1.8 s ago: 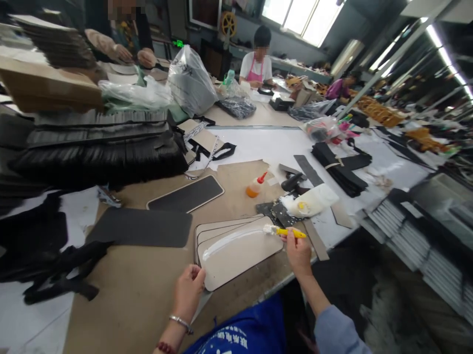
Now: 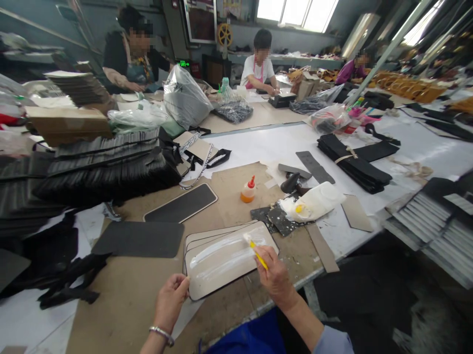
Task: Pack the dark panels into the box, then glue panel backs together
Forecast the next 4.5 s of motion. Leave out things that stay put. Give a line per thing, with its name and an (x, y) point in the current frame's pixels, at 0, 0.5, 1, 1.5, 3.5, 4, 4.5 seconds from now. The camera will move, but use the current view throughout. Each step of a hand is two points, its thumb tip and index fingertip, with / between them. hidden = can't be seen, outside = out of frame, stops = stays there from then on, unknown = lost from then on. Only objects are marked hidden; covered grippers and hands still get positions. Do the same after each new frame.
yellow-handled glue brush: (257, 254) (202, 271) (239, 253) (206, 295) (284, 217) (287, 225) (282, 223)
dark gray foam sheet: (139, 239) (139, 239) (139, 239) (139, 239) (139, 239) (139, 239) (150, 234)
left hand: (192, 275)/(188, 282) (186, 279)/(185, 279) (183, 280)/(183, 279) (187, 274)/(187, 272) unknown
right hand: (259, 255)/(252, 246) (209, 273)/(206, 267) (241, 257)/(242, 251) (210, 303)/(204, 290) (285, 218)/(281, 211) (291, 232)/(283, 223) (271, 241)/(267, 234)

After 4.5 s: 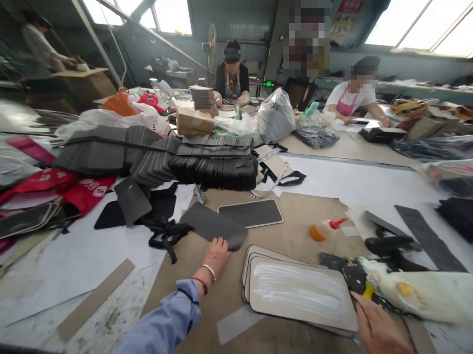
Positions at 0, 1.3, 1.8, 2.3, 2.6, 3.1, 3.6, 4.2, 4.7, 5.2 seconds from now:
dark gray foam sheet: hidden (219, 250) (235, 262) (274, 293) (283, 310) (300, 293) (298, 294) (300, 293) (301, 292) (297, 294)
dark gray foam sheet: (214, 226) (211, 245) (205, 255) (181, 216) stops
left hand: (227, 252)/(226, 247) (216, 290)/(225, 267) (208, 276)/(213, 271) (225, 268)/(206, 248) (245, 281)/(242, 278) (267, 275)/(256, 286) (267, 277)/(256, 284) (265, 276)/(257, 284) stops
right hand: (362, 317)/(353, 303) (218, 265)/(224, 256) (234, 269)/(226, 274) (314, 307)/(300, 295) (343, 323)/(322, 312) (354, 312)/(355, 323) (352, 310)/(355, 321) stops

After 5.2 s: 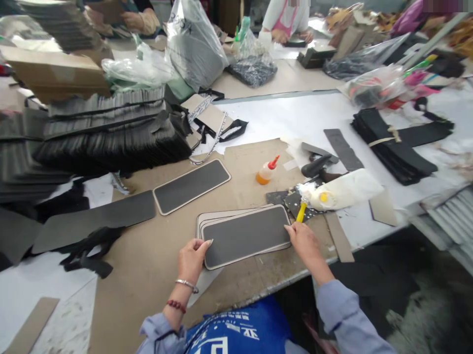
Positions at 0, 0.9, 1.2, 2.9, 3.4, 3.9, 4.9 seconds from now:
beige rounded backing panel: (246, 237) (253, 233) (251, 232) (207, 249) (201, 241) (109, 297) (123, 288)
dark gray foam sheet: (246, 236) (251, 234) (250, 233) (207, 247) (205, 239) (121, 290) (131, 284)
left hand: (211, 240)/(207, 248) (209, 248)/(205, 245) (213, 241)/(212, 246) (162, 258)/(161, 257) (164, 259)/(166, 265) (54, 325)/(62, 334) (68, 318)/(64, 334)
right hand: (288, 227)/(292, 233) (297, 237)/(294, 233) (294, 234)/(294, 234) (227, 236)/(219, 244) (247, 224)/(247, 227) (169, 268)/(179, 270) (183, 260)/(185, 266)

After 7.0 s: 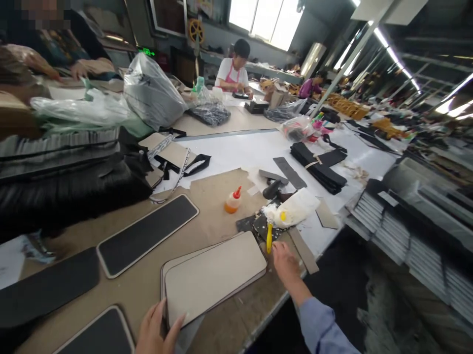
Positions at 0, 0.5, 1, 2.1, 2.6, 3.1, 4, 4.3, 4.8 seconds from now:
yellow-handled glue brush: (269, 236) (273, 226) (267, 225) (210, 269) (270, 262) (190, 328) (235, 256) (268, 257) (238, 272)
right hand: (274, 249)/(270, 246) (277, 237)/(269, 235) (271, 231)/(266, 226) (206, 268)/(208, 265) (267, 266)/(268, 260) (192, 334)/(186, 324) (233, 260)/(232, 256) (267, 261)/(265, 255) (241, 275)/(236, 267)

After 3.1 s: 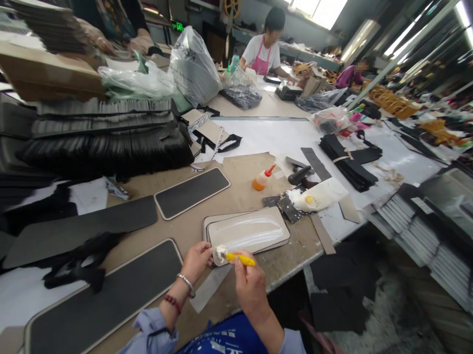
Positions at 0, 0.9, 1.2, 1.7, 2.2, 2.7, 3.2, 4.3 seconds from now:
yellow-handled glue brush: (237, 258) (269, 220) (298, 226) (272, 231) (253, 237) (249, 238) (262, 225) (307, 212)
left hand: (214, 250)/(214, 252) (215, 249)/(215, 251) (216, 249)/(215, 250) (218, 249)/(216, 251) (216, 250)/(215, 252) (218, 249)/(217, 251) (224, 248)/(216, 250) (227, 248)/(215, 250)
right hand: (240, 261)/(234, 255) (269, 221)/(266, 219) (298, 227)/(295, 224) (277, 232)/(271, 227) (254, 238)/(248, 232) (252, 237)/(246, 236) (268, 225)/(261, 224) (308, 214)/(302, 206)

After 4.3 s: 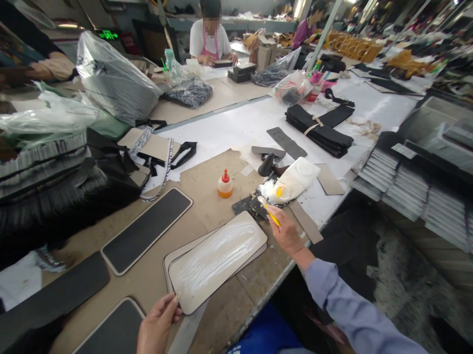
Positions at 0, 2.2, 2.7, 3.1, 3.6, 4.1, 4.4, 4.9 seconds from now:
dark gray foam sheet: (52, 300) hidden hidden (218, 300) (223, 257) (225, 258) (225, 258) (229, 253)

